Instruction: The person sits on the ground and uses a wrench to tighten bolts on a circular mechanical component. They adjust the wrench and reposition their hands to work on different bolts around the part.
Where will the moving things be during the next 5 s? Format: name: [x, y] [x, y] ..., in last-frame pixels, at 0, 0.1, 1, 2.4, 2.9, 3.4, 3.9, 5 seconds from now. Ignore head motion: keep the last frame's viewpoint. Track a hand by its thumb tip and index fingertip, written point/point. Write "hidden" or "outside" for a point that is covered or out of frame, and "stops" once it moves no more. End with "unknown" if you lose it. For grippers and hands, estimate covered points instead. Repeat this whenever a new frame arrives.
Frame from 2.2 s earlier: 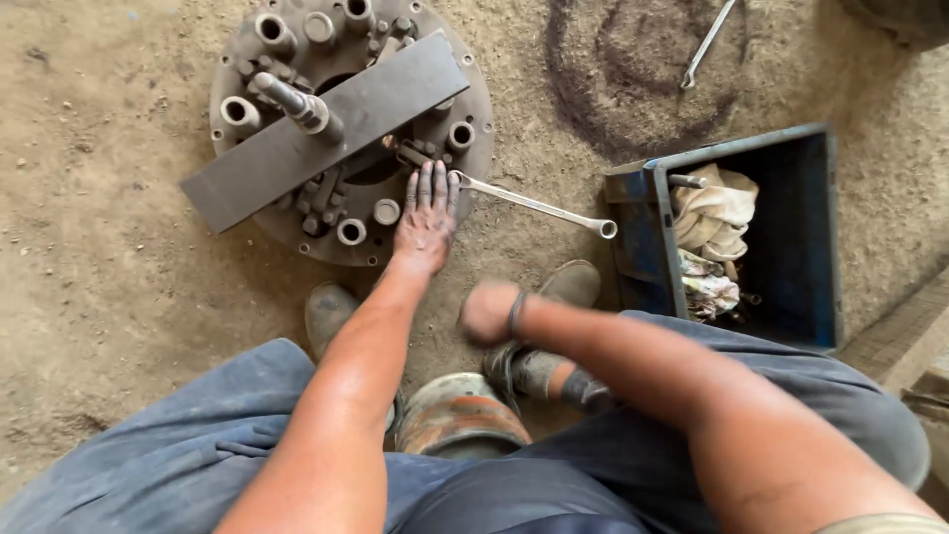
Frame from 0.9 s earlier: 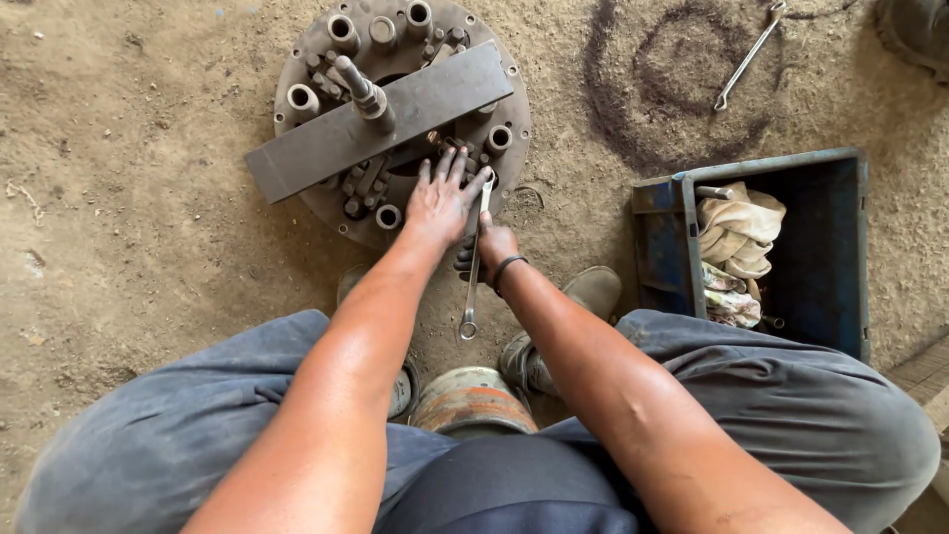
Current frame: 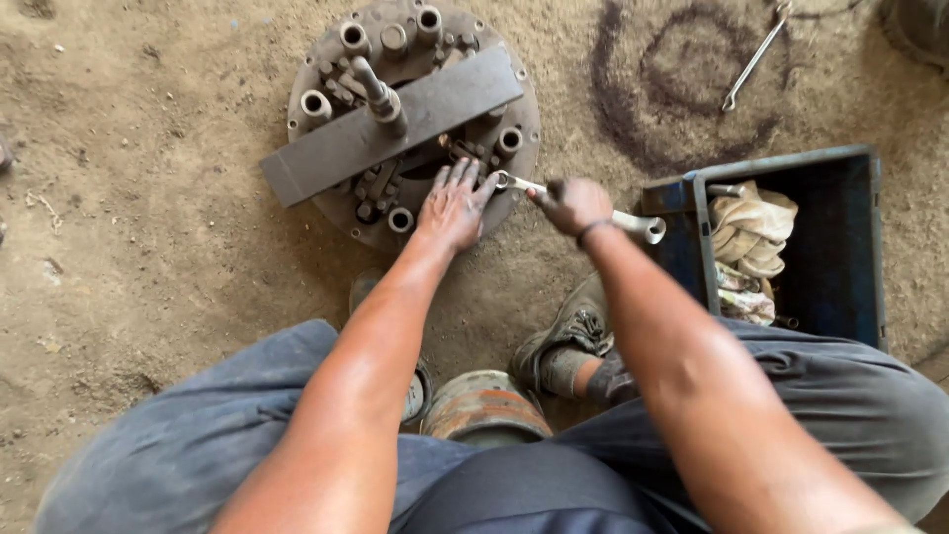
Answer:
long silver double-ended ring wrench: [578, 206] [562, 230] [580, 207] [564, 227] [515, 257] [537, 257] [564, 228] [488, 254]
left hand: [473, 207]/[494, 171] [482, 163]/[492, 137] [407, 25]/[399, 40] outside/[394, 30] outside/[390, 28] outside/[392, 27] outside/[389, 35] outside/[392, 24]
right hand: [529, 190]/[546, 198] [522, 196]/[537, 220] [531, 200]/[547, 208] [521, 185]/[537, 209] [500, 191]/[502, 220] [514, 195]/[518, 227] [510, 200]/[528, 219] [496, 196]/[487, 223]

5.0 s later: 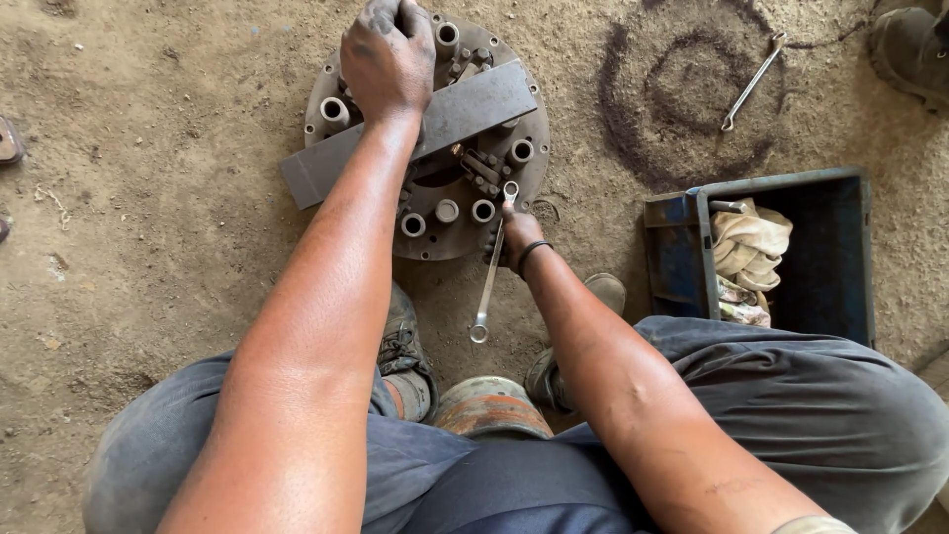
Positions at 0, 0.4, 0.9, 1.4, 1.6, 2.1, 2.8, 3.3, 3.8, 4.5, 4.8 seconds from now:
long silver double-ended ring wrench: [495, 261] [589, 196] [486, 260] [520, 265] [580, 219] [487, 264] [590, 210] [503, 264] [518, 265] [538, 256] [486, 256]
right hand: [504, 204]/[495, 230] [531, 193]/[551, 201] [508, 198]/[493, 222] [511, 195]/[509, 229] [521, 197]/[541, 211] [507, 199]/[493, 224] [528, 197]/[548, 209] [512, 197]/[502, 219] [509, 197]/[507, 228] [521, 185]/[520, 213] [514, 190]/[495, 217]

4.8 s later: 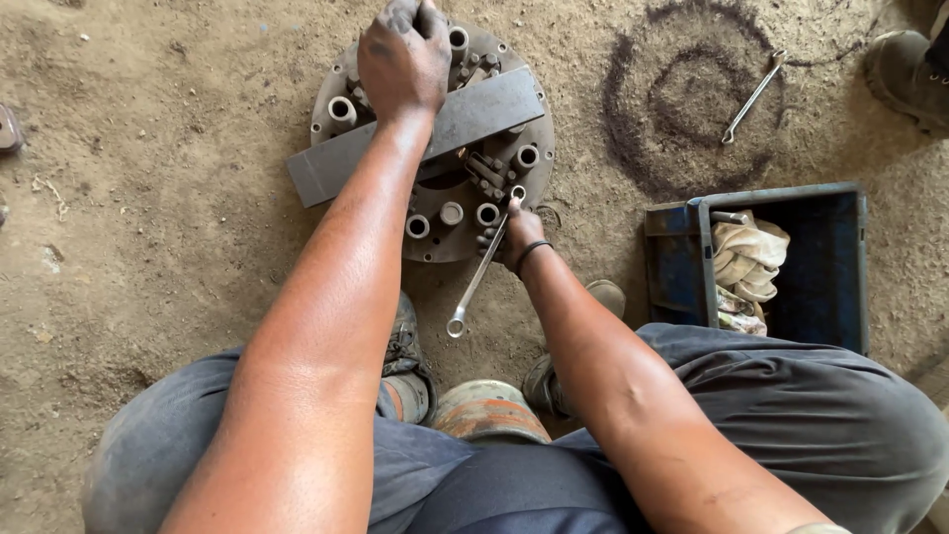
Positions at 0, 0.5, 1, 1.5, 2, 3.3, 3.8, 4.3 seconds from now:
long silver double-ended ring wrench: [488, 260] [486, 259] [502, 264] [558, 256] [550, 261] [488, 261] [597, 191] [487, 258]
right hand: [518, 196]/[499, 221] [515, 194]/[491, 224] [515, 193]/[502, 224] [513, 202]/[523, 229] [521, 195]/[526, 224] [512, 194]/[498, 218] [529, 194]/[544, 196] [510, 195]/[498, 211]

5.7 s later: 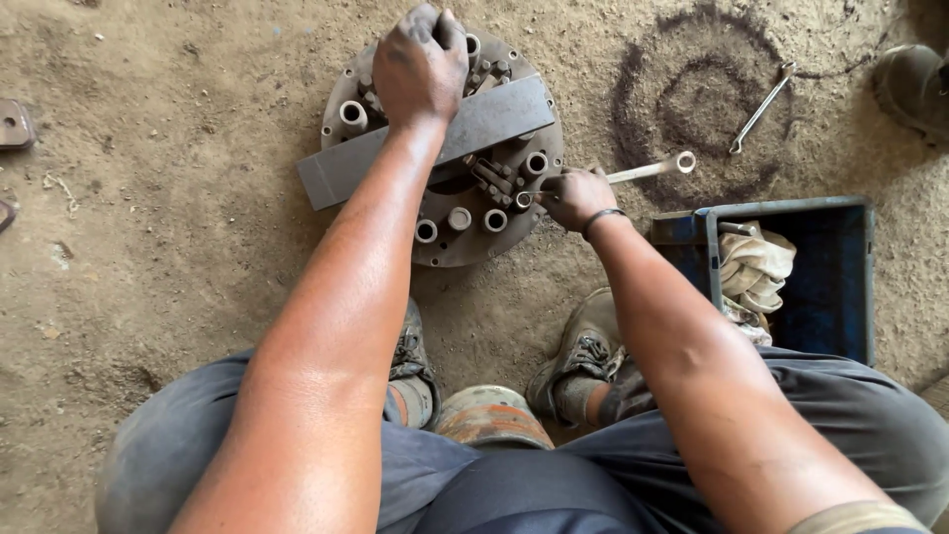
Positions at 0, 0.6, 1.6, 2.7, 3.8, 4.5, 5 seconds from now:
long silver double-ended ring wrench: [605, 179] [508, 271] [506, 269] [495, 264] [544, 270] [593, 196] [505, 267]
right hand: [539, 198]/[545, 193] [519, 202]/[510, 220] [522, 198]/[515, 219] [522, 196]/[511, 208] [521, 199]/[515, 213] [532, 178]/[543, 184] [518, 191]/[509, 208]

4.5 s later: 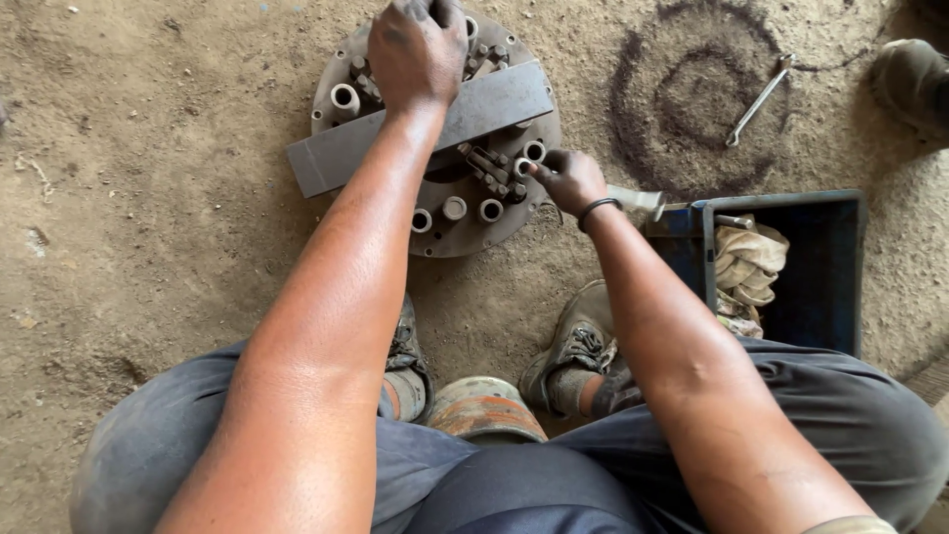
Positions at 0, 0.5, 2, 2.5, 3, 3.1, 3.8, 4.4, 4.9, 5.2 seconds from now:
long silver double-ended ring wrench: [590, 188] [500, 259] [570, 220] [574, 204] [572, 220] [570, 222] [574, 245] [551, 262] [598, 159] [592, 175]
right hand: [530, 169]/[540, 175] [514, 182]/[505, 199] [519, 192]/[529, 198] [529, 189]/[528, 187] [512, 194]/[521, 189] [516, 193]/[517, 182] [529, 171]/[565, 185] [512, 187]/[522, 208] [525, 191]/[529, 186] [528, 177]/[539, 170]

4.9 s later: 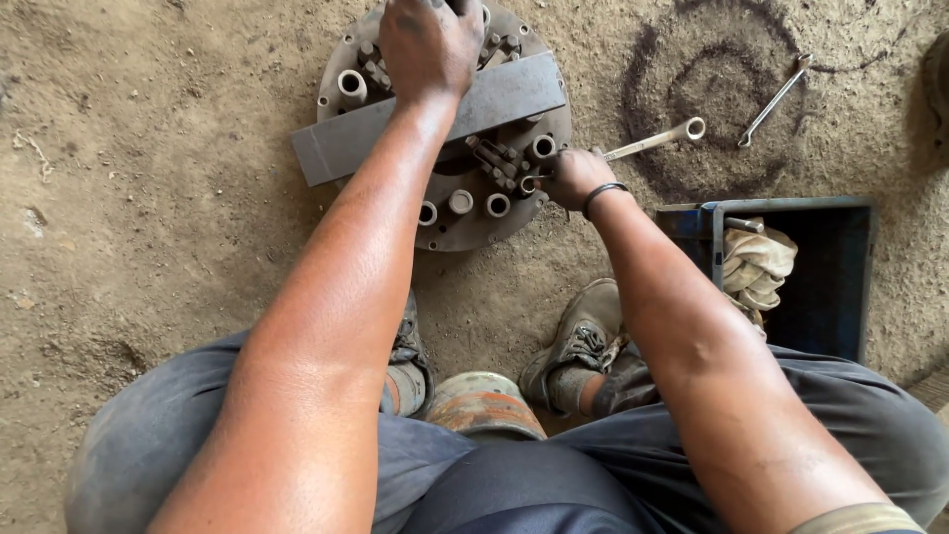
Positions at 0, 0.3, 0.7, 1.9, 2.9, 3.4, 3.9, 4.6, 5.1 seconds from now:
long silver double-ended ring wrench: [611, 156] [604, 172] [582, 209] [588, 214] [583, 220] [572, 213] [578, 216] [579, 208] [584, 212]

